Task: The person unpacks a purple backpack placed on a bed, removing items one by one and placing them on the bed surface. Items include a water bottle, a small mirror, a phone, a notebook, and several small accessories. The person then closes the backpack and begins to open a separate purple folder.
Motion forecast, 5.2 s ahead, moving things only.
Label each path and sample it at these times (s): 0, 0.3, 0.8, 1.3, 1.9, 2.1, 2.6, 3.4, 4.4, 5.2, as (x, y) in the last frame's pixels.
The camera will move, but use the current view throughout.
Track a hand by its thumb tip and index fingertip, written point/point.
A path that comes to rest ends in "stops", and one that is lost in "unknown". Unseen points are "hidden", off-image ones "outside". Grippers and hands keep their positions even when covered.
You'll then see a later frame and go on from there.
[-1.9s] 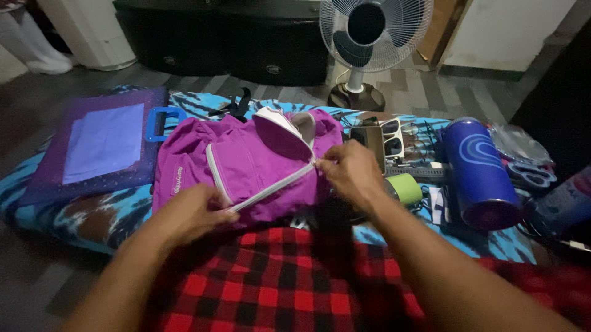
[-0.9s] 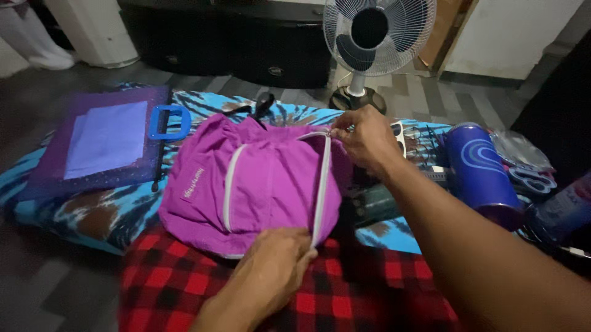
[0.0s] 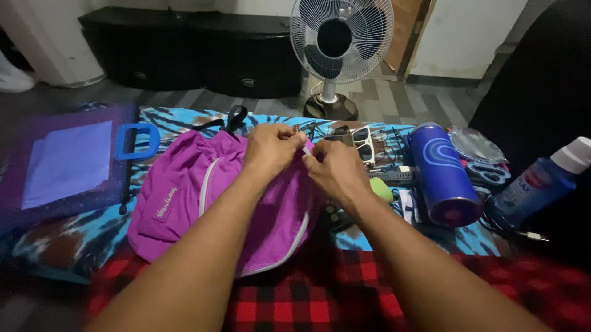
purple backpack: (220, 194) (239, 201) (239, 204) (237, 209) (236, 204) (244, 206) (253, 206) (196, 173) (166, 158) (244, 204)
left hand: (304, 136)/(298, 140) (287, 138)/(280, 142) (301, 140)/(296, 138) (299, 148)/(287, 162) (290, 148)/(283, 148) (273, 137)/(270, 139) (223, 145)/(218, 150) (148, 145)/(138, 151) (232, 185)/(212, 166) (84, 185)/(90, 193)
right hand: (305, 159)/(315, 157) (316, 159)/(322, 162) (315, 154)/(320, 149) (311, 156)/(315, 152) (305, 159)/(312, 155) (308, 158)/(314, 156) (324, 164)/(328, 163) (302, 121)/(298, 121) (230, 201)/(236, 174) (229, 198)/(236, 172)

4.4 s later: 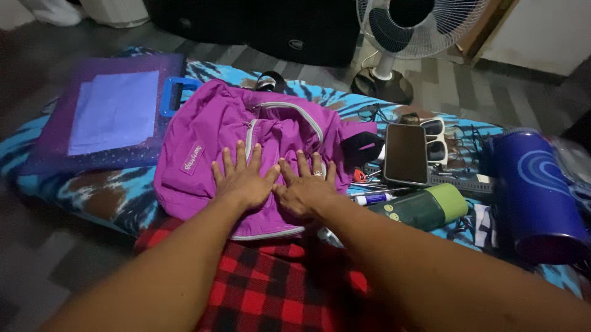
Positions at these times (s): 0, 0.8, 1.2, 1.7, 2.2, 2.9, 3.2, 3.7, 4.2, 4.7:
purple backpack: (251, 157) (369, 257) stops
purple zip folder with blue handles: (109, 113) (109, 113) (111, 114) (99, 71) (134, 107) (239, 170) (241, 174) (246, 182) (244, 178) (239, 180)
left hand: (278, 170)/(257, 145) (124, 143)/(130, 152) (118, 136)/(124, 145) (124, 125)/(126, 126) (129, 110)/(122, 99) (242, 208)/(250, 203) (264, 225)/(275, 233) (265, 259)/(268, 220) (266, 253)/(264, 234) (266, 252)/(263, 240)
right hand: (275, 188)/(283, 158) (274, 185)/(284, 156) (274, 185)/(283, 156) (273, 184)/(282, 155) (283, 181)/(284, 163) (313, 197)/(307, 199) (282, 251)/(277, 253) (274, 250)/(279, 254) (280, 239)/(279, 250) (286, 227)/(291, 240)

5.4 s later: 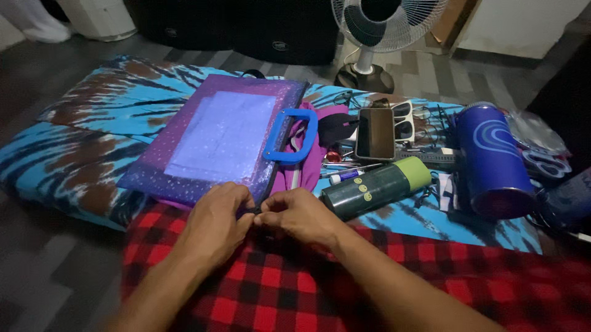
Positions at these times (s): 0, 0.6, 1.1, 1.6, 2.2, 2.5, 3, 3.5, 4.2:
purple zip folder with blue handles: (217, 140) (218, 138) (221, 140) (225, 139) (225, 143) (227, 142) (225, 139) (231, 143) (236, 153)
left hand: (252, 216)/(247, 206) (278, 166)/(280, 148) (270, 198)/(260, 168) (265, 202)/(257, 199) (288, 160)/(290, 127) (297, 157)/(295, 134) (289, 161)/(279, 137) (278, 156)/(277, 141) (273, 160)/(273, 143)
right hand: (259, 218)/(264, 223) (273, 212)/(273, 216) (272, 204)/(275, 204) (284, 177)/(287, 177) (294, 154)/(296, 151) (302, 153)/(301, 149) (293, 142)/(293, 134) (298, 104)/(300, 100) (316, 80)/(323, 81)

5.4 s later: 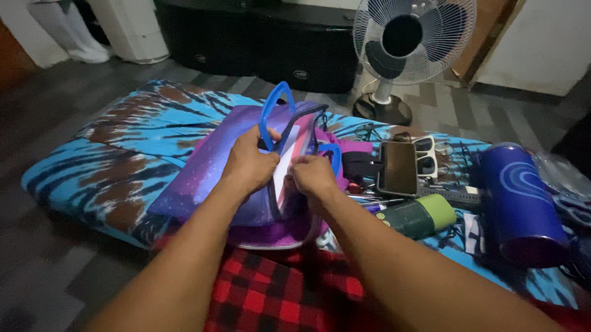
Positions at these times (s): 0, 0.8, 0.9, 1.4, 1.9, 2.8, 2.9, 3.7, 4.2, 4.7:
purple zip folder with blue handles: (235, 168) (235, 168) (233, 168) (223, 170) (234, 171) stops
folded white paper: (284, 168) (293, 165) (292, 169) (307, 178) (388, 158) (555, 123) (561, 138) (558, 186) (568, 181) (568, 181)
left hand: (274, 156)/(275, 139) (272, 160)/(270, 141) (273, 161)/(270, 144) (276, 176)/(271, 158) (368, 168)/(337, 151) (541, 140)/(531, 123) (568, 156)/(560, 148) (574, 192)/(549, 176) (375, 179)/(357, 144) (331, 211)/(296, 161)
right hand: (289, 167)/(288, 163) (288, 175)/(297, 178) (299, 173)/(304, 171) (337, 171)/(339, 168) (441, 169)/(437, 164) outside outside outside (504, 195)/(496, 189) (386, 180)/(381, 173)

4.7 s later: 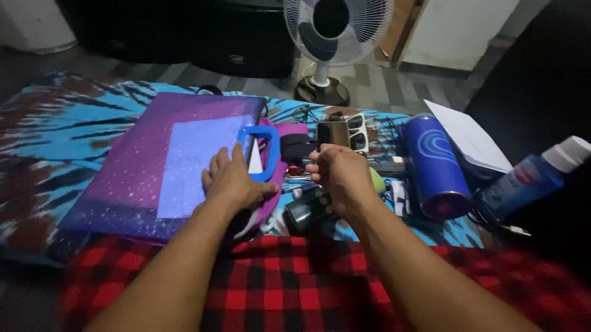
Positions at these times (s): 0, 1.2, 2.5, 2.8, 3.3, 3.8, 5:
folded white paper: (199, 164) (234, 162) (332, 128) (374, 119) (458, 117) (477, 133) (475, 136)
left hand: (275, 189)/(234, 143) (195, 135)/(207, 143) (292, 132)/(284, 131) (347, 126)/(347, 115) (443, 118)/(432, 114) (468, 137)/(460, 138) (473, 135)/(479, 139)
right hand: (323, 152)/(319, 146) (236, 157)/(242, 160) (365, 133)/(360, 127) (419, 132)/(405, 136) (482, 149)/(475, 153) (510, 149)/(504, 151) (516, 168)/(502, 165)

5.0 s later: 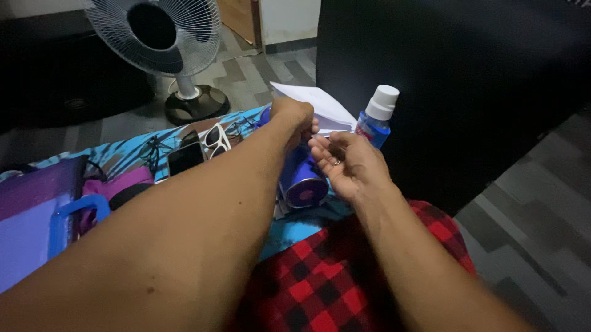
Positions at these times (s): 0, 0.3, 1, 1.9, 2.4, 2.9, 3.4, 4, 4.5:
purple zip folder with blue handles: (32, 217) (32, 217) (32, 217) outside outside outside (2, 263) stops
folded white paper: (23, 240) (23, 240) (23, 240) (79, 238) (77, 232) (129, 215) (197, 164) (280, 109) (297, 102)
left hand: (305, 111)/(312, 112) (328, 109)/(324, 126) (141, 178)/(111, 169) outside outside outside (127, 190)/(123, 187) (252, 132)/(248, 117) (288, 106)/(277, 101)
right hand: (334, 136)/(327, 135) (338, 143)/(328, 142) (222, 161)/(220, 161) (39, 245)/(55, 245) (54, 242)/(59, 242) (127, 210)/(131, 205) (210, 159)/(212, 155) (302, 105)/(315, 90) (315, 107)/(315, 100)

